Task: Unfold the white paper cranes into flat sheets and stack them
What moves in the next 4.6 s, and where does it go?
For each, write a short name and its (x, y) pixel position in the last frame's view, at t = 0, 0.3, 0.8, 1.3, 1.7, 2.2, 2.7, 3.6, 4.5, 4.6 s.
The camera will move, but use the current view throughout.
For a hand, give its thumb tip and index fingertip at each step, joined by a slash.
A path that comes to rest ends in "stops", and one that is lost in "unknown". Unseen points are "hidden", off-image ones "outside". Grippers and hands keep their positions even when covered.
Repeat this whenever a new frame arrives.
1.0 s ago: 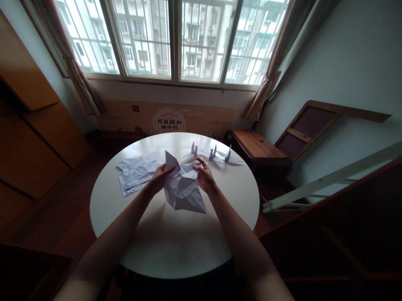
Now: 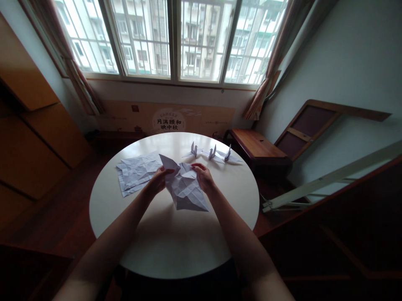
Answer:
creased white paper sheet: (183, 183) (183, 184) (183, 185) (180, 178) (176, 176) (153, 174) (149, 172) (147, 171) stops
white paper crane: (212, 155) (212, 155) (212, 155) (212, 155) (212, 155) (212, 155) (212, 155) (207, 158) (177, 169) (177, 169)
left hand: (175, 172)/(176, 167) (174, 172)/(175, 169) (173, 171)/(175, 167) (173, 168)/(170, 162) (165, 164)/(161, 166) (157, 162)/(154, 154) (173, 177)/(169, 167) (174, 172)/(173, 166) (179, 171)/(174, 161) (179, 172)/(175, 163)
right hand: (193, 167)/(193, 165) (191, 170)/(190, 167) (193, 168)/(192, 164) (197, 167)/(195, 161) (197, 165)/(197, 164) (205, 165)/(204, 164) (204, 167)/(205, 162) (206, 161)/(215, 154) (183, 171)/(188, 164) (183, 170)/(186, 167)

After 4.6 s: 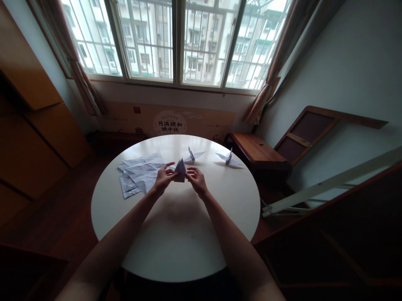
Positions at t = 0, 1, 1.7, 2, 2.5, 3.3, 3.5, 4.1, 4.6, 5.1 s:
left hand: (181, 174)/(176, 166) (182, 174)/(183, 173) (183, 175)/(181, 172) (183, 174)/(181, 173) (183, 176)/(181, 173) (181, 173)/(179, 172) (181, 173)/(179, 172) (178, 171)/(175, 169) (180, 172)/(179, 172) (181, 175)/(180, 176)
right hand: (184, 173)/(188, 169) (182, 175)/(182, 172) (182, 175)/(179, 170) (182, 175)/(183, 170) (181, 177)/(186, 174) (185, 176)/(187, 168) (185, 175)/(187, 169) (179, 182)/(181, 181) (182, 178)/(185, 164) (181, 181)/(184, 163)

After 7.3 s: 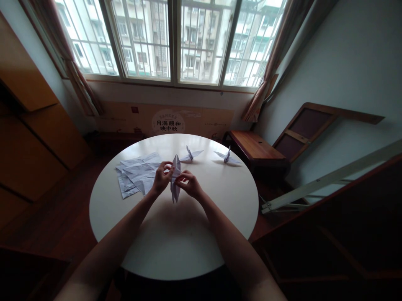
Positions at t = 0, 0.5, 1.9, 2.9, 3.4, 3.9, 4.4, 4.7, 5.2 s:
white paper crane: (175, 176) (181, 174) (182, 171) (180, 170) (178, 173) (179, 176) (180, 176) (178, 177) (183, 173)
left hand: (177, 169)/(173, 165) (180, 173)/(179, 172) (179, 173)/(179, 171) (177, 171)/(174, 167) (179, 173)/(179, 166) (179, 175)/(180, 170) (180, 177)/(182, 170) (179, 176)/(181, 169) (179, 174)/(179, 169)
right hand: (174, 182)/(176, 182) (178, 176)/(182, 177) (184, 173)/(185, 167) (186, 171)/(189, 165) (182, 175)/(182, 170) (181, 179)/(185, 174) (180, 184)/(185, 175) (181, 179)/(187, 175) (188, 169)/(191, 170)

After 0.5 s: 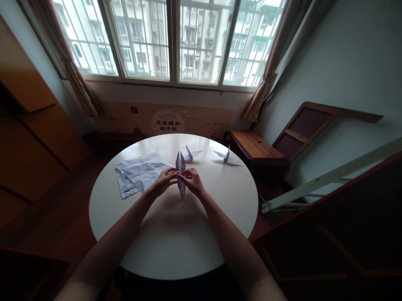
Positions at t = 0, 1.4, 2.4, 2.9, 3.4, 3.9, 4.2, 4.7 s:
right hand: (177, 176)/(182, 177) (183, 173)/(184, 167) (185, 170)/(189, 165) (182, 175)/(182, 170) (180, 179)/(184, 174) (179, 183)/(184, 175) (181, 178)/(186, 175) (187, 169)/(191, 169)

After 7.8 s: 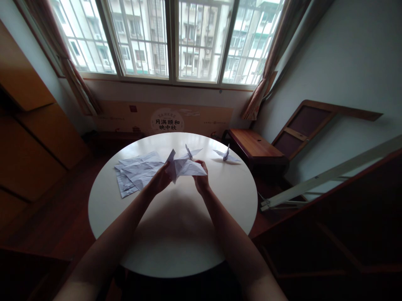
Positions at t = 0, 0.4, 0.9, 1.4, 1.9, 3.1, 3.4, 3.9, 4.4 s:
white paper crane: (182, 168) (181, 166) (184, 170) (181, 171) (165, 173) (154, 179) (153, 180) stops
white paper crane: (189, 153) (189, 153) (189, 153) (189, 153) (189, 153) (187, 154) (185, 153) (176, 169) (174, 167)
left hand: (171, 162)/(179, 161) (168, 162)/(171, 161) (170, 165)/(171, 162) (169, 167)/(169, 163) (159, 161)/(152, 150) (173, 175)/(166, 166) (170, 169)/(169, 163) (180, 173)/(175, 162) (179, 174)/(174, 173)
right hand: (192, 166)/(196, 163) (197, 165)/(200, 162) (202, 161)/(201, 160) (206, 159)/(202, 159) (191, 173)/(188, 163) (181, 163)/(181, 156) (180, 162)/(183, 152) (185, 170)/(183, 168) (180, 177)/(180, 176)

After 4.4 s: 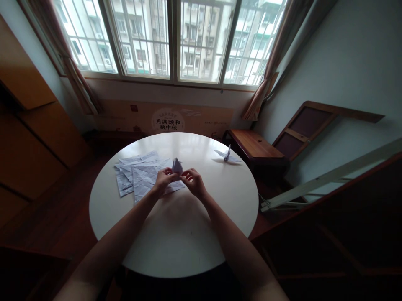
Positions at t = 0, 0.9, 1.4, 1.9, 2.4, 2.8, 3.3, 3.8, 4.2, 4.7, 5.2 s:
white paper crane: (177, 167) (183, 168) (182, 169) (183, 168) (177, 168) (180, 171) (181, 174) (166, 170) (170, 173) (184, 176) (184, 173)
left hand: (181, 174)/(175, 173) (182, 176)/(182, 171) (181, 173)/(180, 169) (181, 170)/(181, 169) (178, 169)/(175, 169) (181, 172)/(180, 172) (182, 174)/(180, 174) (161, 159)/(158, 162) (169, 163)/(166, 165) (183, 171)/(182, 171) (183, 174)/(181, 166)
right hand: (181, 177)/(182, 176) (180, 177)/(185, 176) (185, 174)/(187, 168) (184, 174)/(187, 169) (180, 182)/(180, 177) (183, 176)/(186, 161) (190, 170)/(190, 166) (177, 184)/(179, 183) (180, 175)/(182, 175) (180, 177)/(184, 177) (186, 171)/(189, 166)

